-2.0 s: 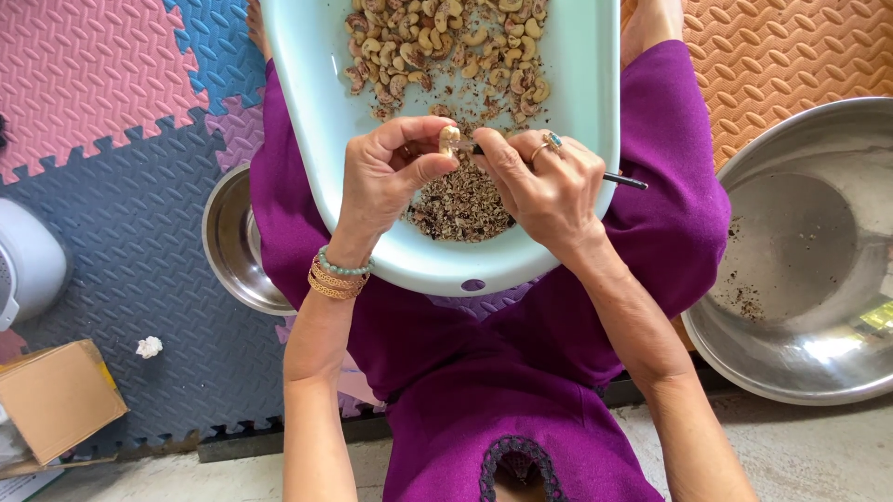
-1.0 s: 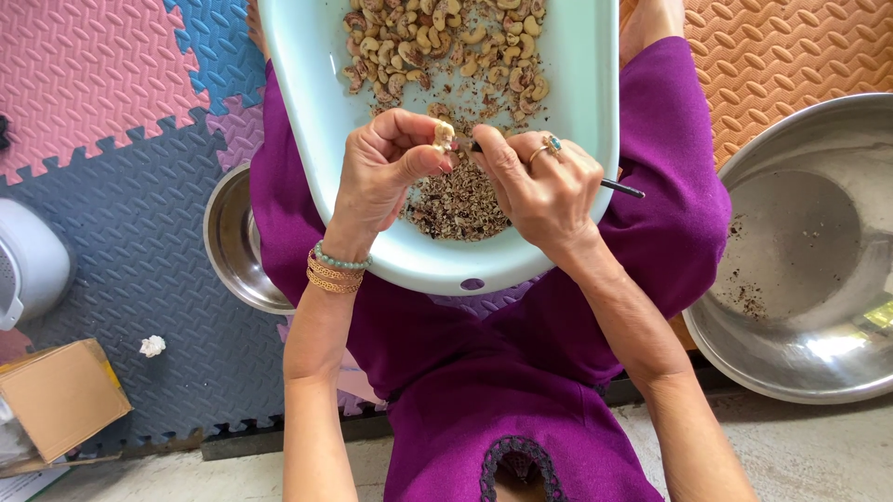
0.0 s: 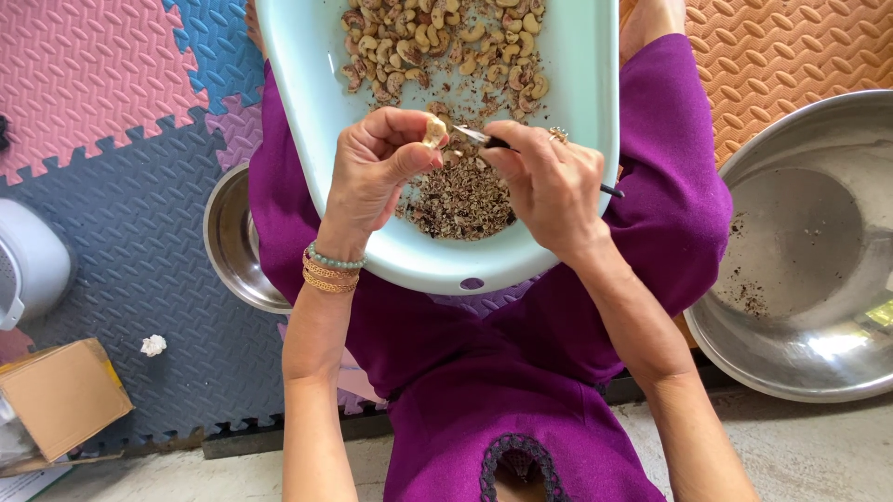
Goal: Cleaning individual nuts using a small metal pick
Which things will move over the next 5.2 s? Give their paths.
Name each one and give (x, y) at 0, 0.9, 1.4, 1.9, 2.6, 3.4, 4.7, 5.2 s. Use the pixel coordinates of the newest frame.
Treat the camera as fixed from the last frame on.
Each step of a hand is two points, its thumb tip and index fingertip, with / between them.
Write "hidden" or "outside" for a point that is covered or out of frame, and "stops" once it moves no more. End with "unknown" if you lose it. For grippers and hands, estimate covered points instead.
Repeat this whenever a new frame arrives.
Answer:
small black-handled metal pick knife: (493, 141) (479, 146) (487, 141) (488, 139) (492, 131) (471, 133) (472, 141) (473, 126)
cashew nut: (434, 131) (444, 138) (433, 123) (452, 136) (446, 124) (432, 110) (439, 122) (447, 131)
left hand: (433, 149)/(429, 122) (448, 162)/(439, 127) (410, 118)/(433, 107) (432, 127)/(445, 124) (445, 134)/(444, 112) (435, 122)/(425, 102) (442, 133)/(434, 118) (448, 139)/(445, 130)
right hand: (499, 150)/(490, 128) (484, 152)/(477, 144) (490, 146)/(477, 141) (468, 138)/(464, 122) (474, 133)/(473, 122) (474, 140)/(465, 123) (477, 146)/(467, 137) (483, 130)/(472, 116)

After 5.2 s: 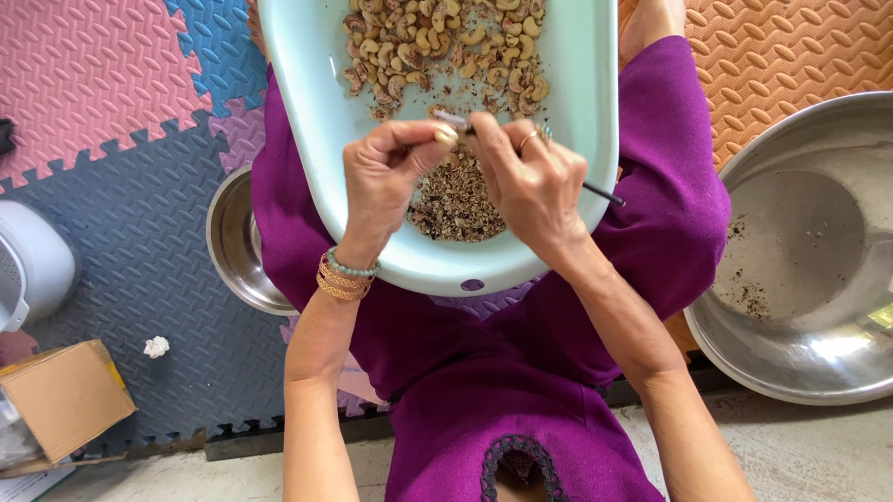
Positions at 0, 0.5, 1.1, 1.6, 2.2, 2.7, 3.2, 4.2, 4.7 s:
cashew nut: (445, 134) (441, 124) (437, 123) (433, 120) (433, 121) (436, 128) (437, 128) (431, 124) (449, 134)
left hand: (446, 141)/(443, 132) (441, 136)/(433, 120) (439, 134)/(432, 121) (426, 126)/(423, 113) (428, 128)/(424, 114) (427, 133)/(427, 121) (427, 127)/(434, 111) (414, 126)/(431, 101) (433, 133)/(452, 115)
right hand: (481, 132)/(470, 118) (473, 148)/(461, 140) (471, 143)/(462, 122) (470, 145)/(460, 131) (470, 142)/(462, 128) (483, 128)/(471, 110) (476, 147)/(467, 131) (475, 142)/(475, 121) (473, 144)/(464, 130)

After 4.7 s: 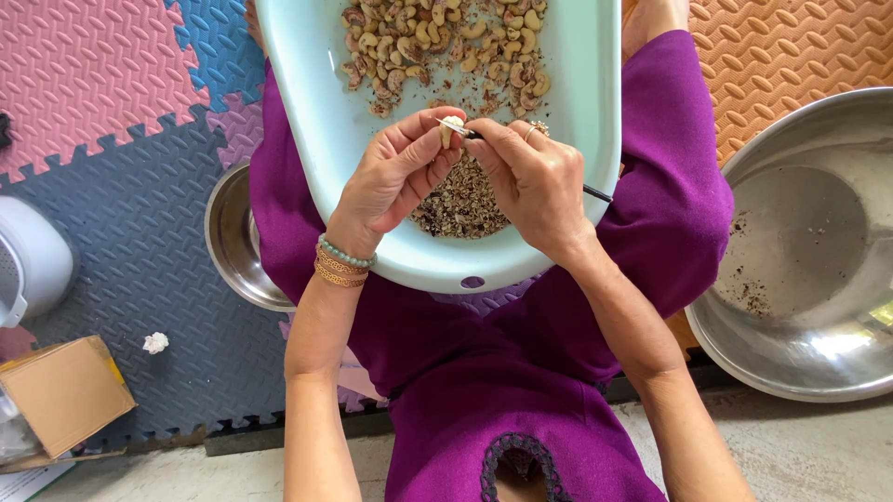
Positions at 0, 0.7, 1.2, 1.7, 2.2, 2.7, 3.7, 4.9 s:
small black-handled metal pick knife: (474, 134) (483, 133) (479, 140) (494, 121) (440, 160) (429, 181) (515, 160) (550, 96)
cashew nut: (451, 130) (454, 131) (445, 117) (277, 183) hidden hidden hidden hidden
left hand: (434, 128)/(454, 110) (443, 142)/(446, 110) (444, 134)/(438, 101) (301, 193)/(263, 162) (224, 242)/(243, 248) (244, 232)/(255, 237) (283, 216)/(287, 219) outside
right hand: (475, 140)/(467, 126) (476, 137)/(467, 119) (485, 145)/(477, 128) (498, 128)/(489, 110) (445, 168)/(444, 157) (434, 186)/(431, 177) (519, 170)/(507, 155) (549, 115)/(545, 91)

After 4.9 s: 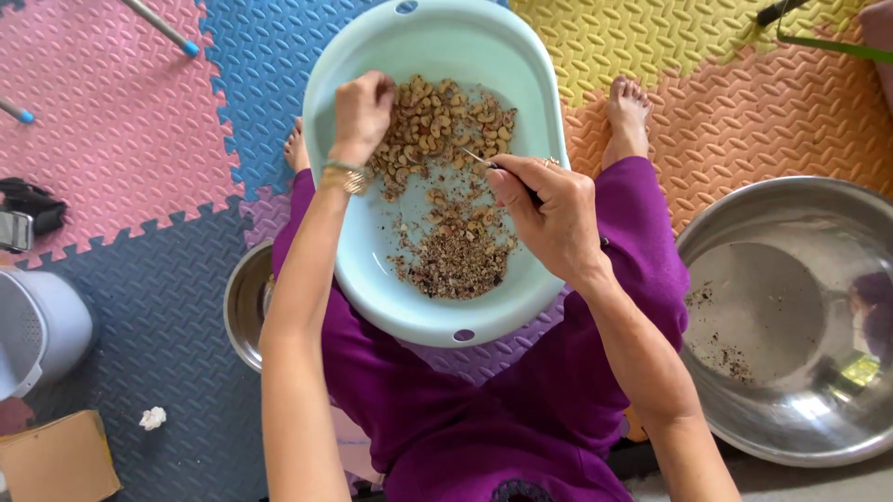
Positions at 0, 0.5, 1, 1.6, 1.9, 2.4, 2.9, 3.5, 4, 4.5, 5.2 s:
small black-handled metal pick knife: (494, 166) (464, 191) (462, 201) (459, 207) (461, 212) (459, 213) (460, 200) (461, 211) (460, 203) (467, 200) (460, 202)
cashew nut: hidden (419, 174) (437, 193) (433, 195) (434, 196) (435, 202) (436, 198) (430, 194) (430, 192) (424, 187) (433, 196)
left hand: (390, 93)/(394, 85) (411, 180)/(413, 158) (438, 219)/(433, 183) (435, 215)/(428, 178) (436, 219)/(431, 183) (437, 223)/(434, 189) (442, 221)/(437, 185) (440, 219)/(428, 184) (440, 215)/(428, 183) (427, 202)/(419, 169) (438, 218)/(426, 186)
right hand: (494, 178)/(490, 163) (472, 198)/(462, 187) (471, 205)/(462, 199) (468, 210)/(457, 207) (467, 213)/(457, 205) (464, 215)/(456, 205) (470, 202)/(460, 189) (467, 211)/(462, 204) (469, 205)/(459, 194) stops

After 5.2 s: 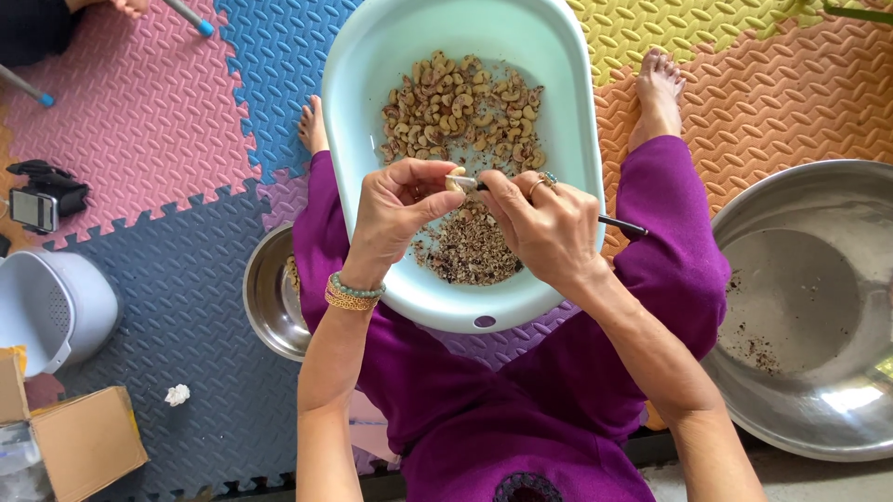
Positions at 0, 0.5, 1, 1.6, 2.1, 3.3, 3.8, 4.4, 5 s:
left hand: (460, 202)/(448, 170) (453, 214)/(447, 175) (457, 213)/(451, 177) (458, 201)/(448, 169) (454, 199)/(442, 162) (454, 194)/(447, 163) (452, 192)/(448, 163) (446, 189)/(449, 166) (446, 184)/(445, 152)
right hand: (494, 187)/(484, 177) (495, 197)/(486, 193) (489, 204)/(479, 199) (487, 188)/(480, 177) (487, 195)/(480, 189) (489, 187)/(484, 177) (492, 181)/(482, 169) (491, 166)/(482, 150) (485, 182)/(479, 169)

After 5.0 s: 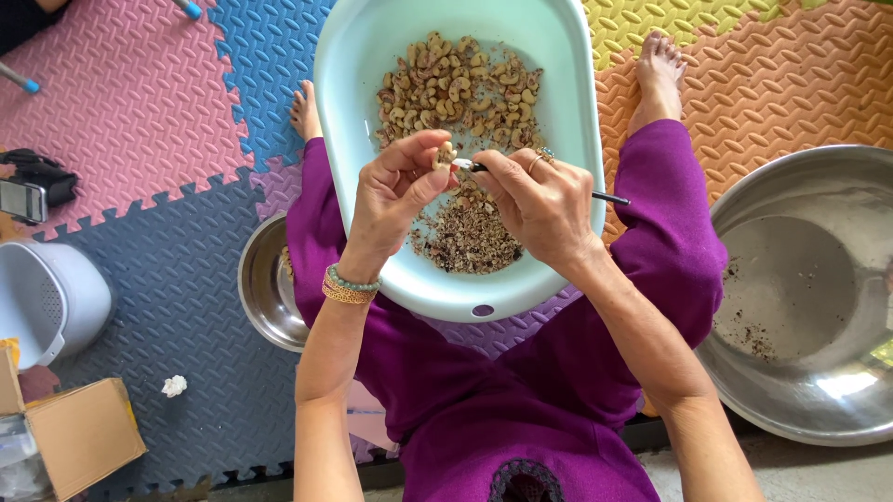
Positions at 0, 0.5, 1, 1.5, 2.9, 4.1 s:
small black-handled metal pick knife: (479, 167) (477, 166) (475, 167) (495, 166) (477, 188) (484, 169)
cashew nut: (444, 158) (441, 159) (438, 161) (458, 168) (441, 176) (441, 171)
left hand: (442, 172)/(441, 138) (443, 176)/(437, 143) (440, 173)/(436, 150) (457, 178)/(458, 157) (445, 199)/(437, 162) (448, 191)/(439, 160)
right hand: (483, 169)/(477, 156) (482, 167)/(476, 156) (485, 166)/(477, 154) (470, 171)/(470, 156) (480, 191)/(475, 184) (492, 168)/(480, 156)

